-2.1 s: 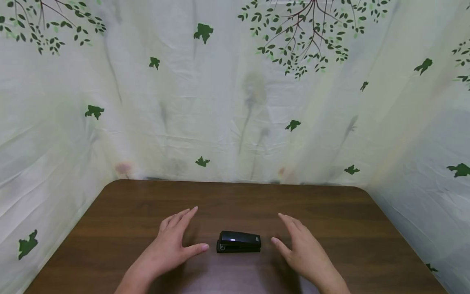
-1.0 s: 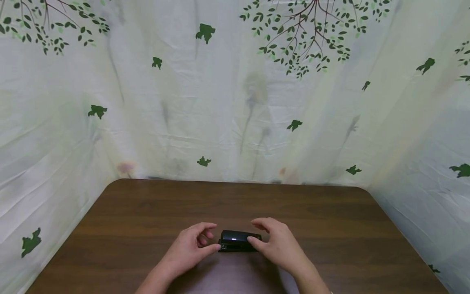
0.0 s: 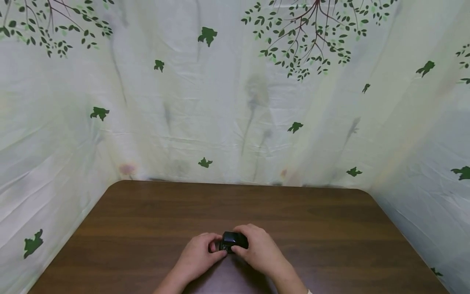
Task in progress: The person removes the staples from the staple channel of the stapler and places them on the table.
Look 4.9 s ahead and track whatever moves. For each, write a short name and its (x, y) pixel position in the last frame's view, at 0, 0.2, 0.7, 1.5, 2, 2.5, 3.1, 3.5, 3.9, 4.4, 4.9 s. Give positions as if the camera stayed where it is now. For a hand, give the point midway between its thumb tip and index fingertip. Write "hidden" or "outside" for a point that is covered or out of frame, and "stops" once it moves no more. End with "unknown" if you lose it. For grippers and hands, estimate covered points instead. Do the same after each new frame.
black stapler: (239, 243) (240, 242) (240, 242) (241, 242) (242, 244) (244, 244) (245, 245) (246, 245) (249, 245) (251, 244) (257, 244)
right hand: (225, 241) (225, 241) (226, 241) (232, 235) (237, 234) (241, 232) (247, 231) (253, 231) (258, 231) (262, 232) (273, 235)

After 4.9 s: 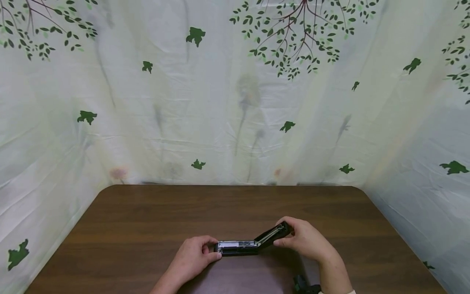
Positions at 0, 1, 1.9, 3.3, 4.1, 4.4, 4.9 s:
right hand: (267, 236) (271, 240) (262, 220) (231, 242) stops

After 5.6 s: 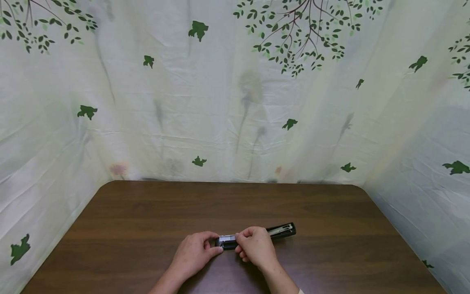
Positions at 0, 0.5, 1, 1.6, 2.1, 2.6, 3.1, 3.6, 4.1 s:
short silver staple strip: (233, 238) (236, 235) (233, 250) (242, 273) (245, 273) stops
right hand: (228, 238) (231, 235) (229, 249) (237, 269) (241, 270) (242, 270) (242, 268) (235, 239) (233, 229)

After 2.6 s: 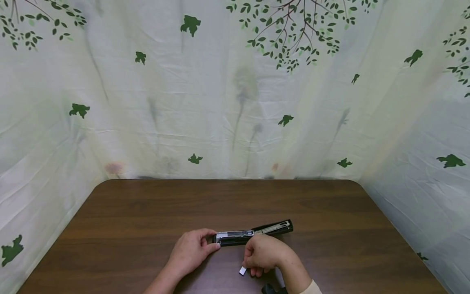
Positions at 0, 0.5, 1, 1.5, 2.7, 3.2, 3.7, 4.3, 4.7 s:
right hand: (239, 267) (239, 265) (232, 236) (229, 227) (219, 237) (219, 237) (219, 235) stops

